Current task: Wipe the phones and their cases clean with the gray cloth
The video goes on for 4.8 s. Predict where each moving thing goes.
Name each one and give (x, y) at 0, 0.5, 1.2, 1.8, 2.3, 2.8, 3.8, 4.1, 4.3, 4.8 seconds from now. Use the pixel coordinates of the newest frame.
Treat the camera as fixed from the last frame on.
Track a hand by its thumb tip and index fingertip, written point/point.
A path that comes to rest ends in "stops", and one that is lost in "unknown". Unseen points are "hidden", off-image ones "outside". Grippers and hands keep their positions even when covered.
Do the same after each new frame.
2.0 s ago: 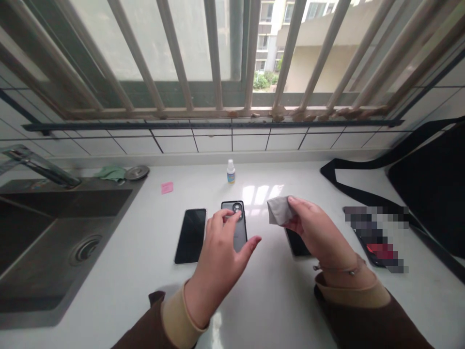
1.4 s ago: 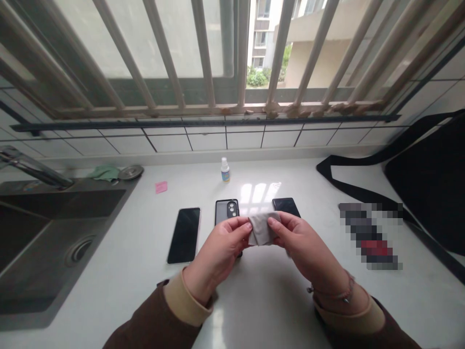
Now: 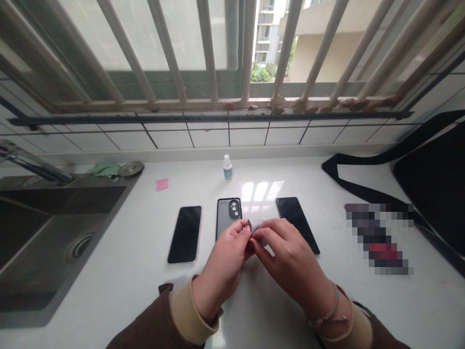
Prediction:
gray cloth: (256, 234) (265, 242) (266, 232) (259, 234) (261, 239) (263, 235) stops
left hand: (259, 225)/(258, 226) (264, 230)/(265, 233) (275, 245)/(261, 228) (263, 237)/(262, 234) (274, 265)/(266, 238) (264, 241)/(267, 239) (265, 244)/(270, 236) (264, 239)/(268, 237) (258, 236)/(264, 234) (255, 234)/(258, 231)
right hand: (256, 240)/(254, 242) (269, 225)/(267, 228) (273, 224)/(273, 229) (270, 234)/(261, 227) (273, 235)/(271, 234) (269, 238)/(266, 233) (271, 237)/(270, 238) (270, 238)/(272, 239) (274, 236)/(268, 233) (274, 233)/(272, 222)

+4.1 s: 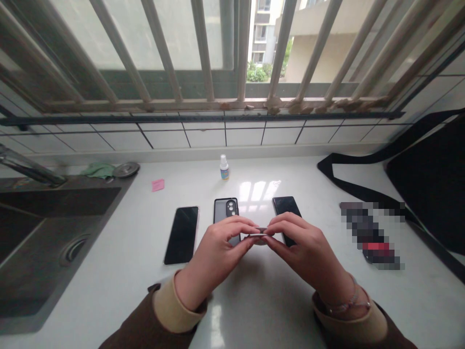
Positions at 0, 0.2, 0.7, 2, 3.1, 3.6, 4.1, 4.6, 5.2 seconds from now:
gray cloth: (259, 236) (258, 234) (259, 234) (262, 237) (282, 226) (284, 224) (271, 230) (270, 191) (222, 235)
black phone with barcode sticker: (289, 215) (289, 215) (289, 215) (289, 215) (289, 215) (293, 227) (270, 234) (231, 242) (221, 234)
left hand: (259, 239)/(263, 236) (253, 235)/(260, 233) (251, 234)/(254, 231) (252, 230)/(247, 222) (271, 226)/(269, 223) (283, 217)/(276, 217) (242, 203)/(269, 205) (221, 208)/(245, 207) (215, 210)/(240, 211)
right hand: (266, 237)/(267, 238) (269, 236)/(264, 233) (270, 233)/(267, 222) (267, 232)/(264, 232) (287, 220)/(287, 224) (289, 217)/(288, 225) (269, 220)/(266, 229) (270, 204)/(261, 195) (234, 255)/(215, 249)

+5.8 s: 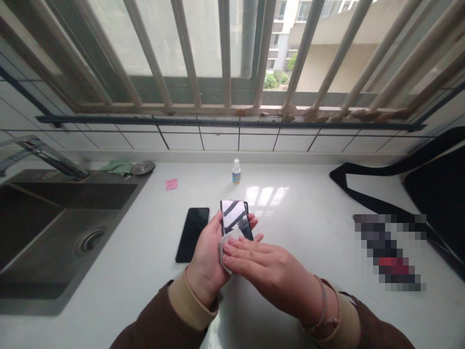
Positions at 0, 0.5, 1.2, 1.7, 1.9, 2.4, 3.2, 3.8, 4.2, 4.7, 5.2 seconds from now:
gray cloth: (230, 247) (248, 213) (257, 210) (238, 234) (242, 239) (227, 264) (240, 231) (274, 211) (260, 217) (279, 224) (263, 216)
black phone with barcode sticker: (237, 231) (252, 263) (247, 245) (223, 229) (205, 223) (194, 220) (246, 252) (252, 260) (255, 266) (252, 254) (261, 248)
left hand: (225, 212)/(246, 212) (247, 218)/(267, 226) (237, 213)/(258, 215) (202, 207)/(228, 201) (178, 212)/(206, 200) (175, 210)/(199, 203) (229, 211)/(265, 221) (253, 223)/(274, 230) (254, 225)/(285, 246) (246, 220)/(270, 233) (243, 215)/(256, 210)
right hand: (242, 268)/(223, 262) (260, 233)/(244, 220) (264, 220)/(255, 210) (247, 241)/(236, 234) (248, 233)/(236, 230) (236, 267)/(227, 270) (251, 250)/(236, 246) (273, 211)/(269, 225) (271, 211)/(265, 223) (269, 210)/(262, 216) (265, 223)/(256, 214)

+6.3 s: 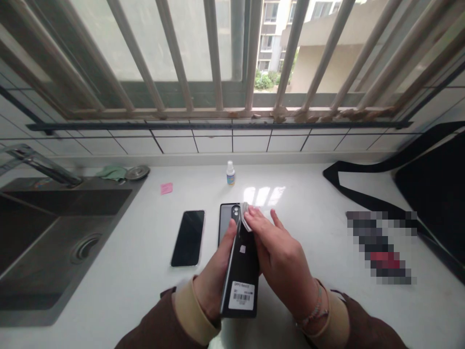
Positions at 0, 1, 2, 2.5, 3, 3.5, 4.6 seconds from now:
gray cloth: (246, 216) (257, 213) (274, 210) stops
black phone with barcode sticker: (243, 266) (231, 256) (245, 232) (256, 226) (252, 231) (252, 230) (235, 219)
black phone case: (227, 220) (227, 220) (232, 230) (234, 234) (246, 247) (244, 242) (236, 221)
left hand: (238, 220)/(262, 218) (234, 217)/(255, 220) (240, 218)/(230, 199) (220, 229)/(222, 217) (243, 234)/(242, 222) (246, 225)/(245, 212) (227, 216)/(227, 204)
right hand: (258, 235)/(242, 215) (269, 214)/(258, 206) (254, 218)/(241, 219) (263, 210)/(258, 214) (256, 217)/(258, 208) (254, 224)/(258, 208) (254, 224)/(253, 256)

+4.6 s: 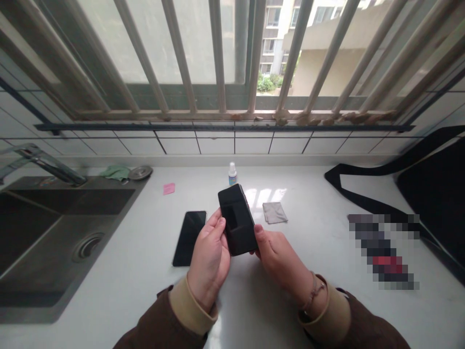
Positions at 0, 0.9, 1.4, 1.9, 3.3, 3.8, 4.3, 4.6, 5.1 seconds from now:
black phone with barcode sticker: (237, 220) (255, 248) (252, 236) (254, 231) (252, 225) (253, 239) (250, 224) (249, 236) (249, 236)
black phone case: (239, 221) (255, 249) (252, 237) (254, 232) (252, 225) (253, 239) (250, 224) (249, 236) (249, 236)
black phone in clear case: (189, 238) (189, 238) (189, 238) (188, 236) (211, 236) (211, 236) (211, 236) (213, 241) (215, 240)
left hand: (229, 217)/(229, 204) (254, 231)/(261, 228) (246, 222)/(250, 221) (227, 221)/(219, 212) (251, 280)/(265, 259) unknown
right hand: (256, 225)/(254, 257) (274, 207)/(265, 228) (265, 212)/(255, 229) (260, 218)/(258, 231) (253, 230)/(262, 216) (252, 234)/(260, 216) (253, 234)/(256, 216) (237, 248)/(245, 219) (238, 262)/(235, 247)

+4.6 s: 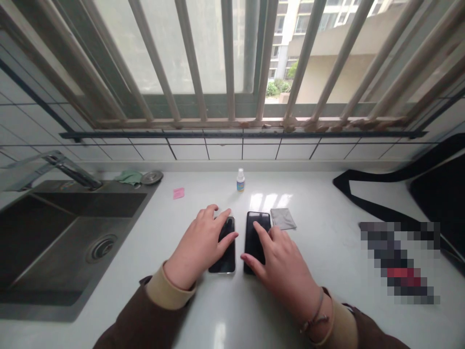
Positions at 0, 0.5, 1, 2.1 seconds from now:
left hand: (233, 232)/(231, 212) (234, 237)/(236, 220) (224, 218)/(219, 228) (230, 222)/(222, 239)
right hand: (246, 253)/(254, 224) (248, 268)/(244, 252) (262, 237)/(272, 254) (271, 230)/(283, 249)

